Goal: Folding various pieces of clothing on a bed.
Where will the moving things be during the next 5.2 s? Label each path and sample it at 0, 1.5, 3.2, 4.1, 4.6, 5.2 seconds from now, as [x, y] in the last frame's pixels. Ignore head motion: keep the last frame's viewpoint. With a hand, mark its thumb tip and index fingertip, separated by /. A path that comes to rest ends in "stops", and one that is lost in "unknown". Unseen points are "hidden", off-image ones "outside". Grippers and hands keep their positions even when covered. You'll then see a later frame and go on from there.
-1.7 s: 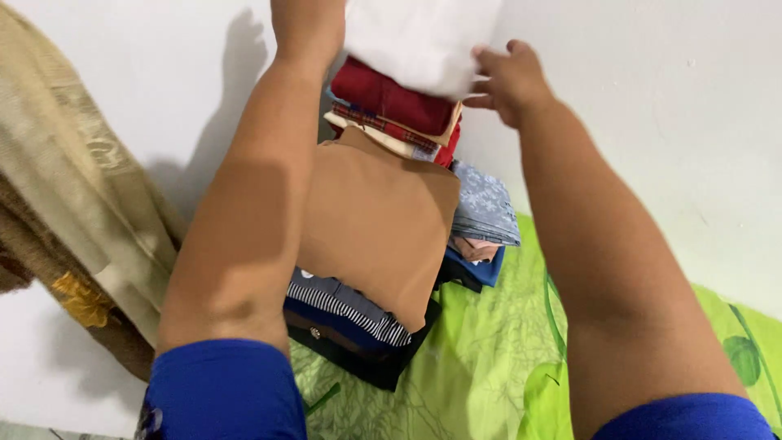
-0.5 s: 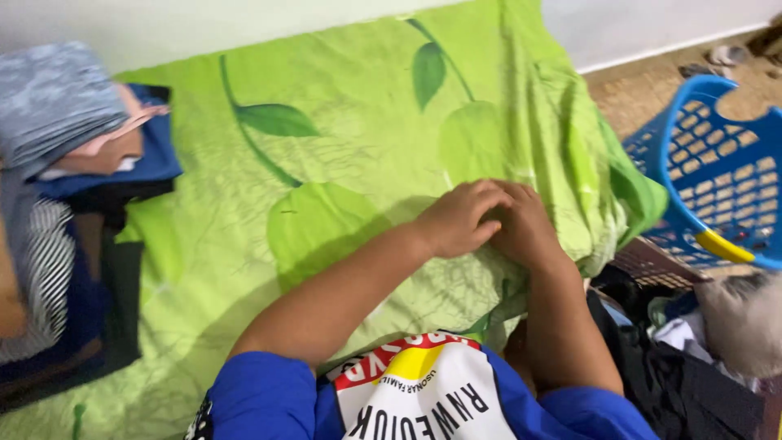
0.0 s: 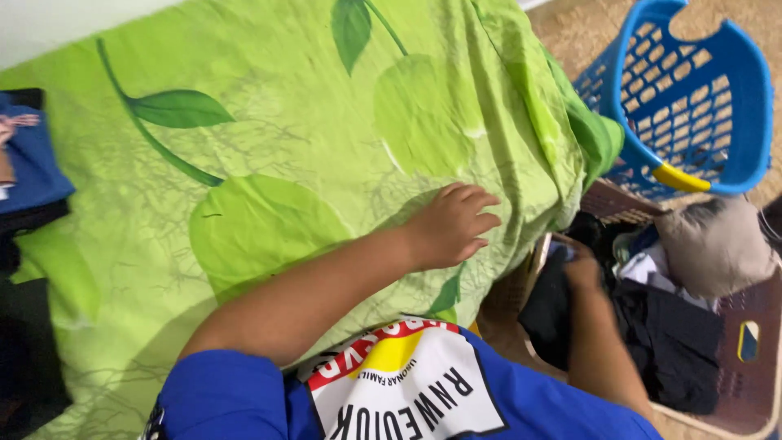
black button-up shirt: [549, 308] [532, 137] [183, 94] hidden hidden [302, 139]
left hand: [482, 245]/[497, 221] [413, 113]/[418, 111] outside unknown
right hand: [562, 251]/[573, 240] [615, 139]/[638, 107] [549, 33]/[543, 19] unknown

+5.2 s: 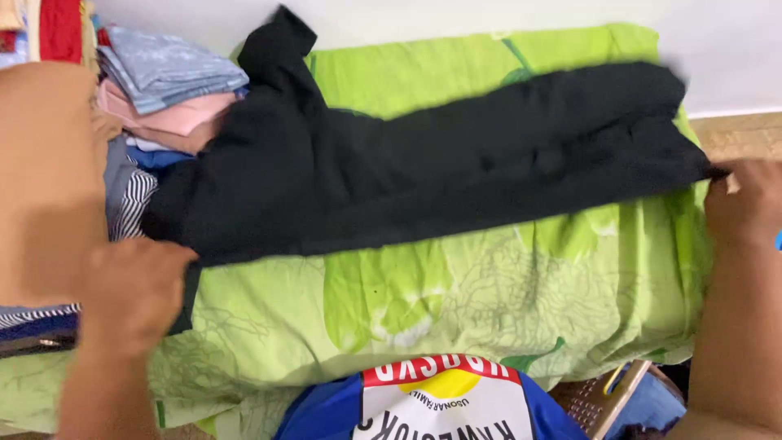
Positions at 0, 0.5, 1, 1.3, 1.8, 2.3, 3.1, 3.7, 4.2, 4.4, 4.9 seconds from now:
black button-up shirt: [415, 171] [445, 196] [448, 208] [445, 202] [415, 193] [332, 217] [360, 202] [371, 199] [364, 195] [366, 198] [378, 188]
left hand: [173, 265]/[187, 256] [217, 315]/[238, 291] [246, 328]/[240, 305] [325, 277]/[321, 230] [262, 286]/[233, 239] [234, 272]/[228, 266] [236, 280]/[214, 284] [218, 271]/[211, 268] [207, 287]/[211, 284] [227, 289]/[220, 287] [284, 293]/[240, 234]
right hand: [726, 182]/[718, 175] [766, 246]/[747, 235] outside/[772, 245] [580, 234]/[595, 191] [624, 158]/[652, 137] [287, 118]/[272, 100] [453, 176]/[434, 153] [401, 247]/[393, 238] [438, 260]/[431, 256] [414, 257]/[408, 246] [370, 286]/[356, 223]

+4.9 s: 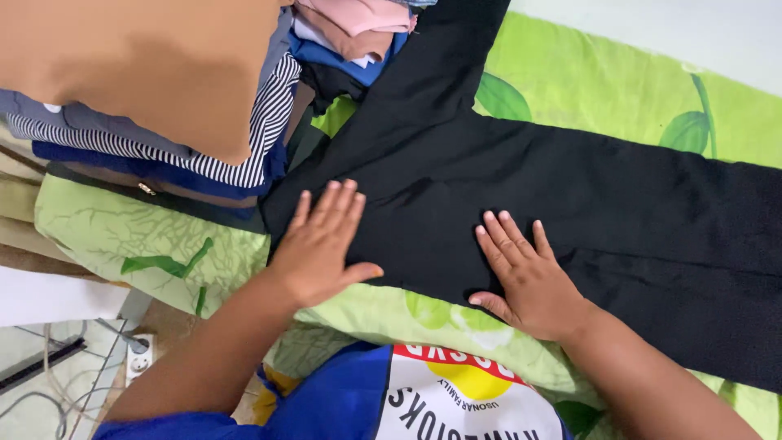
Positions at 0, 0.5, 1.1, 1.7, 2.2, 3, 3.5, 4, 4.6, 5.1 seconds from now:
black button-up shirt: [525, 202] [529, 202] [529, 209] [516, 201] [564, 218] [555, 244] [566, 257] [529, 260] [492, 247] [458, 240]
left hand: [379, 268]/[357, 191] [426, 206]/[428, 200] [408, 202]/[404, 200] [227, 240]/[236, 232] [378, 261]/[373, 198] [467, 137]/[463, 124] [413, 157]/[404, 160] [369, 202]/[369, 202] [336, 141]/[332, 122] [349, 153]/[342, 128]
right hand: [471, 298]/[482, 228] [472, 293]/[481, 226] [475, 294]/[483, 227] [477, 293]/[484, 226] [511, 299]/[518, 236] outside outside outside [512, 153]/[508, 133] [390, 87]/[401, 72]

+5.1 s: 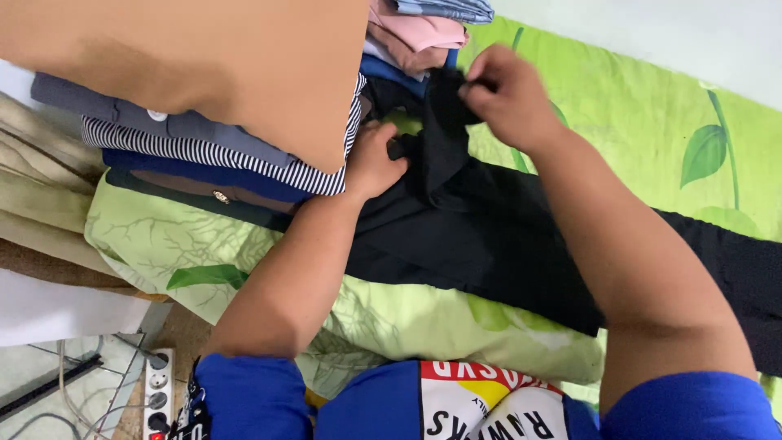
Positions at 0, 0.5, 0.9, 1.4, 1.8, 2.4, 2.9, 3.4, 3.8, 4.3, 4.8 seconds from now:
black button-up shirt: [519, 244] [557, 254] [563, 258] [577, 254] [578, 253] [596, 255] [615, 262] [591, 263] [575, 263] [572, 264] [568, 266]
left hand: [406, 159]/[400, 134] [410, 156]/[425, 135] [375, 134]/[387, 130] [384, 136]/[396, 137] [403, 133]/[394, 134] [392, 137]/[387, 135] [460, 203]/[462, 185] [507, 298]/[536, 229] [564, 277]/[564, 227] [558, 275]/[569, 229] [555, 274]/[567, 228]
right hand: [465, 97]/[477, 84] [418, 417]/[379, 398] [429, 423]/[398, 412] [621, 228]/[640, 210] [629, 240]/[659, 205] [479, 270]/[472, 253] [591, 295]/[589, 257] outside outside outside outside

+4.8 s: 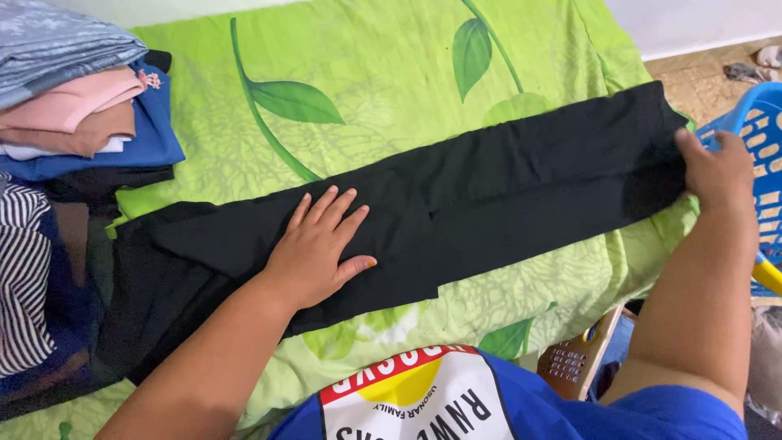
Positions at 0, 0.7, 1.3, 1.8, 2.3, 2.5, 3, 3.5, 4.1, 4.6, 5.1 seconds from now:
black button-up shirt: [409, 226] [405, 227] [329, 245] [289, 265] [299, 254] [379, 194] [355, 214] [357, 217] [364, 211] [360, 219] [355, 211]
left hand: [372, 264]/[362, 209] [334, 228]/[342, 195] [259, 214]/[281, 192] [123, 300]/[76, 238] [154, 299]/[119, 243] [204, 257]/[194, 215] [216, 275]/[180, 214] [343, 251]/[300, 177] [276, 209]/[228, 165] [221, 186]/[212, 192] [221, 190]/[210, 198]
right hand: [682, 138]/[712, 140] [670, 107]/[690, 93] [466, 198]/[458, 156] [457, 210]/[458, 175] [428, 206]/[416, 183] [513, 139]/[515, 119] [479, 140]/[484, 100] [364, 217]/[366, 153] [441, 114]/[450, 86] [431, 91]/[434, 86] [434, 95]/[440, 88]

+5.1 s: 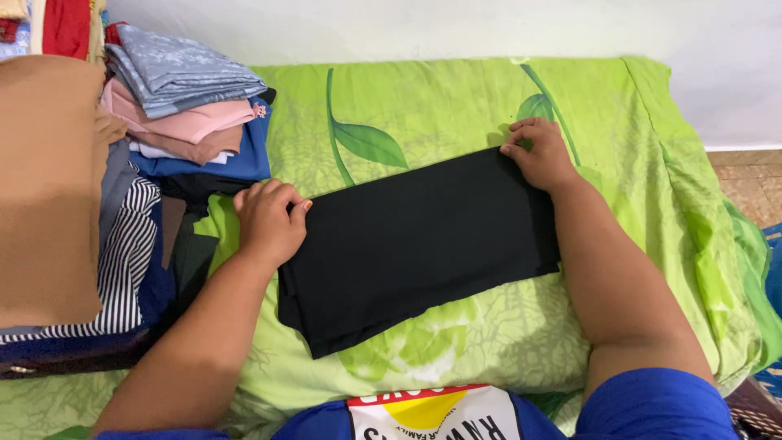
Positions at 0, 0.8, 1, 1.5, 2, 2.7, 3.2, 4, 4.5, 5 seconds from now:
black button-up shirt: [415, 242] [410, 253] [417, 256] [425, 244] [387, 259] [367, 259] [344, 270] [363, 259] [377, 86] [372, 228]
left hand: [308, 202]/[297, 208] [370, 269]/[346, 206] [371, 269]/[344, 203] [408, 342]/[418, 272] [286, 174]/[359, 198] [294, 247]/[292, 182] [309, 236]/[259, 166] [368, 330]/[349, 215] [308, 186]/[306, 165] [327, 214]/[300, 208]
right hand: [504, 152]/[512, 146] [435, 220]/[460, 165] [467, 197]/[504, 148] [554, 229]/[567, 207] [441, 253]/[428, 177] [434, 194]/[427, 172] [386, 240]/[379, 198] [392, 252]/[397, 227] [420, 170]/[410, 147] [445, 187]/[447, 170]

